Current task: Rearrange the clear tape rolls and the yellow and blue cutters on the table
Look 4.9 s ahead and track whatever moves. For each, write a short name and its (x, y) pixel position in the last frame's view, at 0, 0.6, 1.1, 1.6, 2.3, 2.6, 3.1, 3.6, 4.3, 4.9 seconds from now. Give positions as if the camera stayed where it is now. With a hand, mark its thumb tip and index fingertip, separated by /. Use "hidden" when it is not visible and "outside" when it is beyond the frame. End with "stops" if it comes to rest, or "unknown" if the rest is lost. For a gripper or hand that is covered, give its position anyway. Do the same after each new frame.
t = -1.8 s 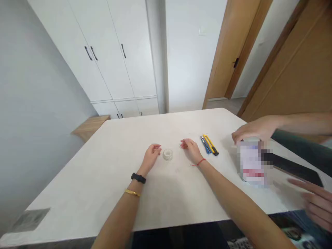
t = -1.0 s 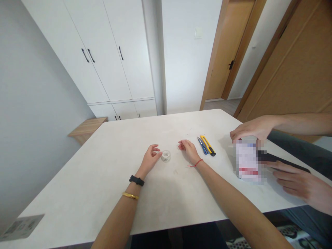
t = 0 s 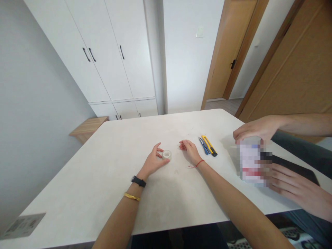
yellow cutter: (209, 145) (209, 145) (209, 145) (209, 145) (203, 139) (190, 140) (153, 144) (136, 154) (139, 162) (131, 168)
blue cutter: (204, 145) (204, 145) (204, 145) (204, 145) (202, 146) (191, 149) (152, 152) (135, 158) (137, 160) (130, 164)
clear tape roll: (167, 154) (167, 154) (168, 150) (165, 151) (139, 151) (128, 151) (130, 147) (132, 143) (135, 144) (135, 144)
left hand: (168, 160)/(160, 143) (169, 162)/(165, 147) (169, 159)/(164, 146) (167, 159)/(163, 143) (132, 155)/(133, 146) (153, 149)/(156, 143) (139, 149)/(136, 140) (134, 146)/(134, 138) (137, 159)/(136, 154) (128, 163)/(129, 157)
right hand: (183, 139)/(180, 143) (168, 157)/(169, 145) (168, 155)/(167, 145) (164, 157)/(164, 146) (199, 143)/(207, 142) (189, 145)/(194, 143) (150, 147)/(154, 144) (138, 155)/(140, 150) (142, 156)/(144, 154) (135, 158)/(137, 157)

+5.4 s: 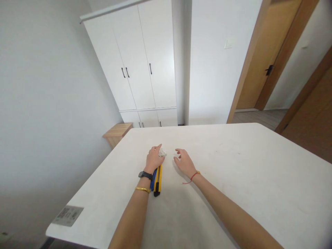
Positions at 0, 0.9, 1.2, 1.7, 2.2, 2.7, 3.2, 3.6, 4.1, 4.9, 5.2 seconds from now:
yellow cutter: (158, 180) (158, 180) (158, 180) (158, 180) (158, 180) (158, 180) (158, 180) (158, 180) (158, 180) (194, 168) (194, 166)
blue cutter: (153, 181) (153, 181) (153, 181) (153, 181) (153, 181) (153, 181) (153, 181) (153, 181) (153, 181) (191, 164) (191, 161)
clear tape roll: hidden hidden (160, 155) (160, 155) (160, 155) hidden hidden hidden (195, 174) stops
clear tape roll: hidden (164, 147) (164, 147) (164, 147) (164, 147) (164, 147) (164, 147) (164, 147) (164, 147) (203, 164) (203, 165)
left hand: (163, 157)/(161, 145) (162, 156)/(161, 150) (156, 157)/(156, 156) (157, 159)/(159, 156) (152, 156)/(154, 154) (170, 156)/(166, 145) (187, 163)/(186, 154) (206, 177)/(207, 164) (195, 174)/(194, 160) (190, 171)/(188, 163) (200, 183)/(194, 163)
right hand: (176, 157)/(175, 150) (225, 164)/(222, 162) (239, 156)/(234, 157) (238, 157)/(232, 159) (240, 156)/(233, 159) (239, 157)/(233, 160) (238, 157)/(231, 160) (221, 164)/(217, 163) (207, 166)/(203, 158) (208, 170)/(204, 161) (206, 172)/(201, 160)

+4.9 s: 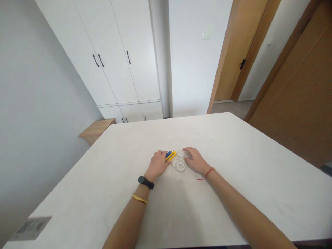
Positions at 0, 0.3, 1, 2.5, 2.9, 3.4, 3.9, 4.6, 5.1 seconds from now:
clear tape roll: (181, 167) (181, 167) (181, 165) (185, 151) stops
clear tape roll: (175, 163) (175, 163) (176, 164) (176, 163) (176, 163) (176, 163) (176, 163) (176, 163) (187, 148)
left hand: (169, 161)/(168, 154) (177, 171)/(173, 153) (176, 172)/(177, 159) (174, 168)/(177, 160) (175, 168)/(177, 161) (174, 168)/(177, 159) (150, 153)/(152, 152) (139, 153)/(141, 152) (140, 153)/(142, 152)
right hand: (186, 158)/(182, 151) (183, 160)/(180, 150) (187, 157)/(185, 150) (187, 156)/(184, 148) (188, 157)/(184, 149) (188, 157)/(184, 149) (189, 154)/(187, 146) (174, 170)/(176, 160) (189, 152)/(186, 145)

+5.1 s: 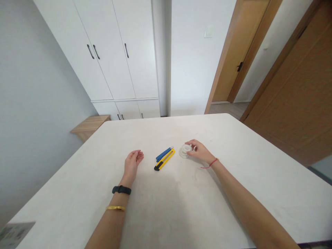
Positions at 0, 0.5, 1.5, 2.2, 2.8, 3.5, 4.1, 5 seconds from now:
yellow cutter: (165, 160) (165, 160) (165, 160) (179, 172) (194, 178) stops
blue cutter: (164, 154) (164, 154) (164, 154) (164, 154) (165, 153) (179, 174) (186, 174) (187, 177)
left hand: (137, 151)/(139, 151) (138, 151)/(139, 151) (139, 151)/(140, 151) (156, 158)/(157, 154) (163, 164)/(165, 154) (181, 181)/(183, 174) (186, 181)/(182, 177) (190, 195)/(192, 176)
right hand: (188, 152)/(185, 145) (186, 155)/(182, 148) (186, 155)/(185, 143) (178, 192)/(175, 182) (201, 199)/(192, 182) (198, 200)/(192, 181) (198, 198)/(192, 182) (198, 201)/(192, 180)

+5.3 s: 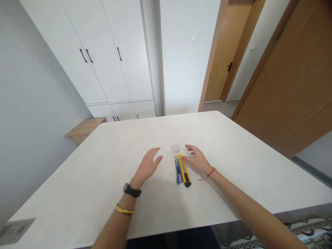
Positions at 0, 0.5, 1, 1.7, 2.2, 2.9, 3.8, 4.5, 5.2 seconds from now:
yellow cutter: (184, 171) (184, 171) (184, 171) (184, 171) (184, 171) (199, 149) stops
blue cutter: (178, 170) (178, 170) (178, 170) (178, 170) (178, 170) (196, 150) (197, 148) (191, 144) (191, 144)
clear tape roll: (176, 147) (176, 147) (183, 139) (191, 133) stops
left hand: (161, 157)/(161, 150) (149, 153)/(150, 151) (149, 154)/(149, 152) (148, 153)/(149, 151) (181, 192)/(180, 166) (201, 159)/(202, 151) (201, 157)/(199, 143) (154, 159)/(154, 161) (153, 160)/(151, 163)
right hand: (183, 157)/(184, 147) (176, 152)/(178, 143) (183, 143)/(183, 137) (189, 137)/(195, 129) (188, 192)/(182, 167) (205, 159)/(195, 149) (204, 158)/(198, 147) (169, 152)/(170, 160) (173, 152)/(175, 157)

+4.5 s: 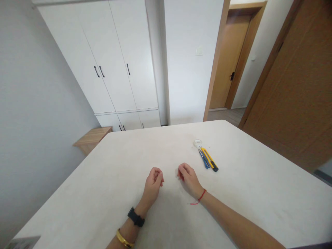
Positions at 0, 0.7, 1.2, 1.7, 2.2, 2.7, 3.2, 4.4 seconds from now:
yellow cutter: (210, 159) (210, 159) (210, 159) (210, 159) (210, 159) (210, 159) (210, 159) (162, 164)
blue cutter: (204, 160) (204, 160) (204, 160) (204, 160) (204, 160) (204, 160) (204, 160) (155, 168)
clear tape roll: (198, 143) (198, 143) (198, 143) (198, 143) (198, 143) (196, 145) (194, 145) (135, 164)
left hand: (162, 172)/(162, 174) (161, 173)/(159, 176) (158, 173)/(156, 176) (159, 174)/(157, 176) (159, 173)/(159, 176) (159, 173)/(159, 176) (172, 169)/(173, 167) (137, 167)/(138, 157)
right hand: (178, 165)/(179, 173) (182, 165)/(184, 169) (180, 166)/(183, 172) (180, 167)/(182, 172) (179, 168)/(181, 171) (194, 147)/(195, 145) (193, 149)/(193, 142) (164, 171)/(162, 168)

